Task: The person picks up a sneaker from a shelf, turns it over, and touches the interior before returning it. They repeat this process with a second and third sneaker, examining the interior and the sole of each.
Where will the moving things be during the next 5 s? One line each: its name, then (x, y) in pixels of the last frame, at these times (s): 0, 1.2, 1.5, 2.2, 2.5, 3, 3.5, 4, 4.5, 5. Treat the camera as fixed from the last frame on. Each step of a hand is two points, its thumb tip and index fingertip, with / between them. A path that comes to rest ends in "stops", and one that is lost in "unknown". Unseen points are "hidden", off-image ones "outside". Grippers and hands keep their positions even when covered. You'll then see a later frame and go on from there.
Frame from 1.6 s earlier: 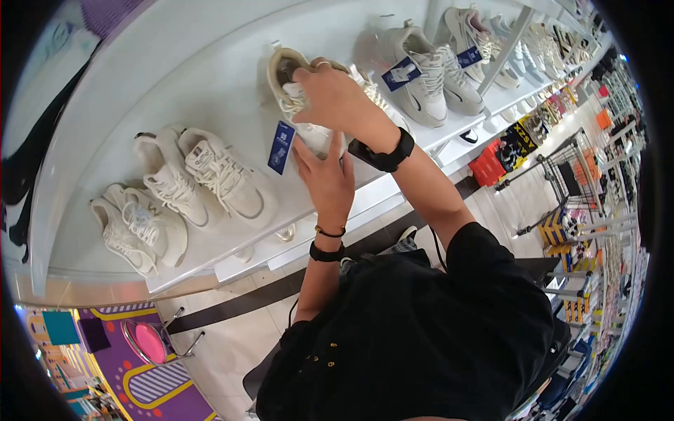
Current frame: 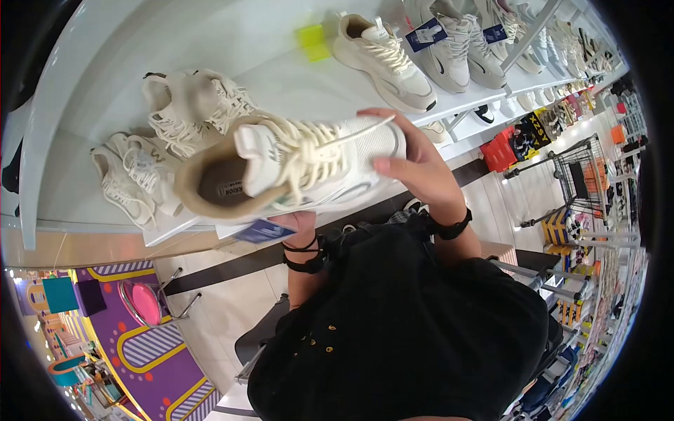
white sneaker with tan lining and blue tag: (298, 163) (347, 171) (357, 169) (353, 181) (351, 183) (349, 180) (383, 142) (403, 113) (415, 104) (440, 113)
left hand: (271, 201)/(259, 161) (288, 237)/(271, 179) (291, 228)/(279, 175) (270, 218)/(286, 182) (261, 207)/(291, 180) (284, 209)/(287, 183) (288, 179)/(298, 161) (359, 147)/(315, 125) (344, 127)/(317, 114) (415, 170)/(374, 111)
right hand: (377, 161)/(362, 117) (394, 119)/(396, 73) (403, 118)/(406, 79) (397, 128)/(405, 96) (402, 134)/(404, 104) (394, 132)/(397, 109) (440, 89)/(428, 89) (466, 79)/(448, 77) (475, 85)/(466, 69) (484, 89)/(476, 69)

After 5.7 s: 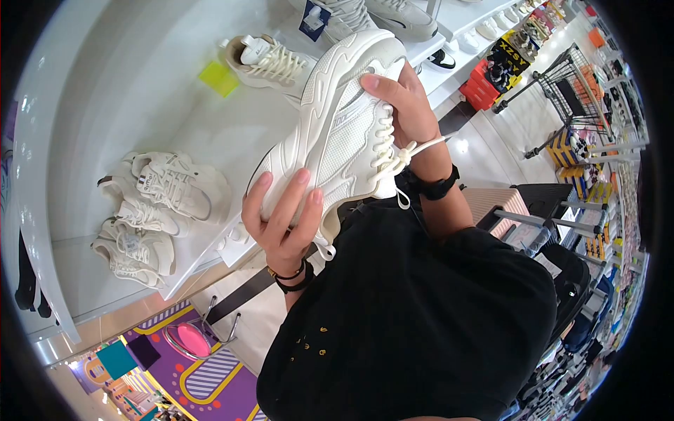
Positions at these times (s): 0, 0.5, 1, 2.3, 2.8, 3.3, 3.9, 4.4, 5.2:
white sneaker with tan lining and blue tag: (337, 137) (340, 134) (320, 130) (321, 118) (302, 104) (296, 126) (303, 133) (309, 130) (317, 126)
left hand: (314, 191)/(320, 195) (317, 194)/(327, 203) (336, 200)/(258, 170) (308, 198)/(239, 144) (237, 189)/(197, 173) (239, 171)/(252, 158) (248, 178)/(254, 162) (232, 200)/(248, 163) (275, 173)/(274, 154)
right hand: (359, 84)/(359, 51) (355, 117)/(373, 44) (371, 76)/(371, 53) (382, 58)/(352, 59) (367, 77)/(361, 52) (345, 107)/(352, 59) (349, 123)/(343, 53) (358, 113)/(354, 52) (368, 112)/(361, 44)

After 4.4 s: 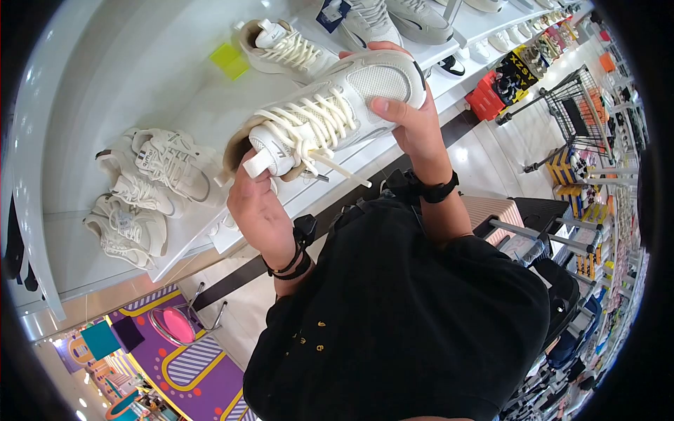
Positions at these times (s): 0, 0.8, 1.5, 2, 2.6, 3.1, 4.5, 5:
white sneaker with tan lining and blue tag: (321, 116) (331, 114) (337, 103) (333, 123) (288, 146) (235, 72) stops
left hand: (236, 179)/(255, 144) (284, 154)/(284, 137) (294, 218)/(257, 191) (313, 200)/(215, 141) (200, 176)/(164, 149) (233, 170)/(217, 147) (263, 129)/(236, 120) (268, 153)/(235, 140)
right hand: (372, 104)/(373, 45) (383, 104)/(381, 37) (409, 53)/(382, 48) (413, 55)/(380, 52) (364, 149)/(339, 116) (247, 112)/(268, 79) (259, 109)/(273, 81) (252, 125)/(250, 91)

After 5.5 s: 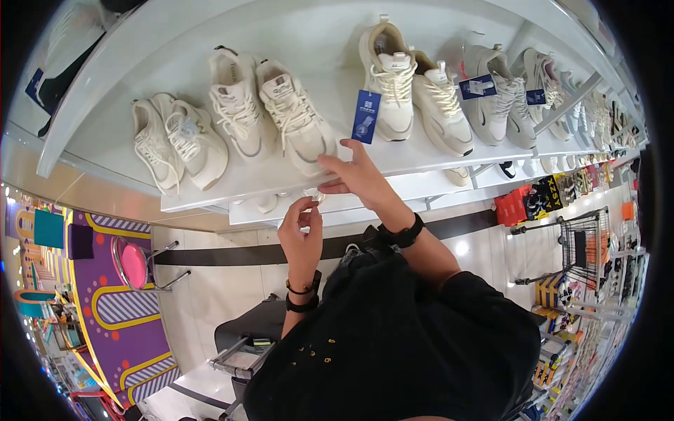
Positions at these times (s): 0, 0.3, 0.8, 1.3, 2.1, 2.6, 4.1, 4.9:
cream sneaker with Fashion insole: (296, 116) (291, 119) (319, 124) (354, 179) (445, 188) (460, 199) (471, 212) (447, 219)
left hand: (315, 211)/(310, 199) (297, 222)/(294, 212) (298, 214)/(296, 203) (304, 218)/(283, 172) (407, 234)/(370, 193) (409, 246)/(384, 220) (423, 261)/(387, 222) (418, 295)/(402, 221)
right hand: (323, 162)/(340, 147) (313, 155)/(334, 143) (371, 162)/(373, 149) (438, 177)/(420, 161) (460, 128)/(440, 124) (481, 145)/(460, 137) (482, 159)/(462, 149) (470, 158)/(451, 150)

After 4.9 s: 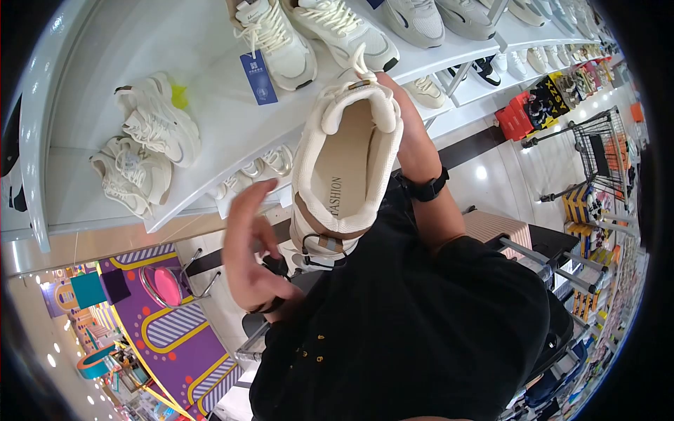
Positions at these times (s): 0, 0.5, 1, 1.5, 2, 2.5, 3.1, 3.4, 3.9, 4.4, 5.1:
cream sneaker with Fashion insole: (345, 163) (340, 178) (344, 181) (373, 170) (350, 150) (350, 150) (345, 145) (338, 144) (355, 157) (374, 161) (279, 145)
left hand: (310, 274)/(270, 187) (309, 180)/(305, 150) (304, 154)/(300, 127) (289, 204)/(289, 150) (270, 238)/(281, 173) (334, 214)/(282, 175) (322, 192)/(279, 161) (333, 208)/(273, 172) (337, 204)/(272, 180) (358, 218)/(287, 184) (223, 183)/(186, 165)
right hand: (373, 71)/(351, 71) (352, 85)/(341, 93) (347, 87)/(331, 96) (390, 78)/(358, 74) (405, 59)/(386, 63) (423, 58)/(405, 62) (424, 60)/(407, 64) (410, 60)/(394, 63) (405, 68)/(380, 64) (394, 70)/(376, 54) (357, 177)/(332, 124)

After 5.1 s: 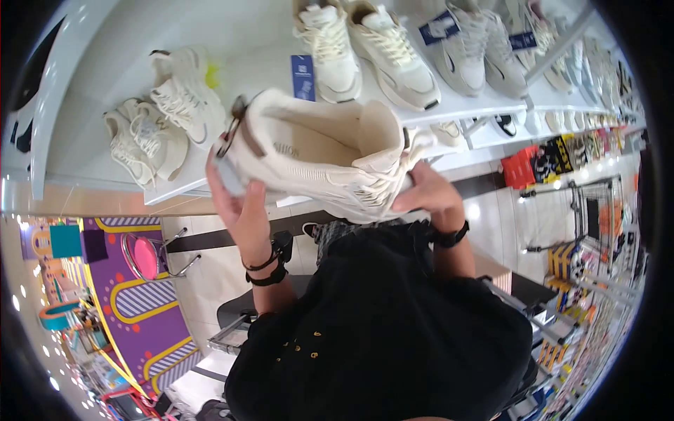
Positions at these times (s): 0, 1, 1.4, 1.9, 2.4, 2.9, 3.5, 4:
cream sneaker with Fashion insole: (321, 158) (234, 94) (228, 91) (226, 90) (224, 89) (227, 94) stops
cream sneaker with Fashion insole and stuffing: (187, 97) (187, 97) (189, 101) (194, 88) (188, 87) (166, 128) (235, 118) (258, 168)
left hand: (255, 181)/(217, 151) (213, 171)/(205, 158) (203, 138)/(168, 130) (212, 118)/(178, 115) (205, 117)/(173, 111) (207, 174)/(190, 155) (176, 185)/(162, 146) (192, 185)/(178, 150)
right hand: (390, 206)/(370, 148) (243, 127)/(279, 96) (244, 140)/(262, 93) (242, 138)/(259, 97) (241, 137)/(261, 95) (224, 167)/(226, 109) (282, 143)/(265, 127) (322, 119)/(308, 104)

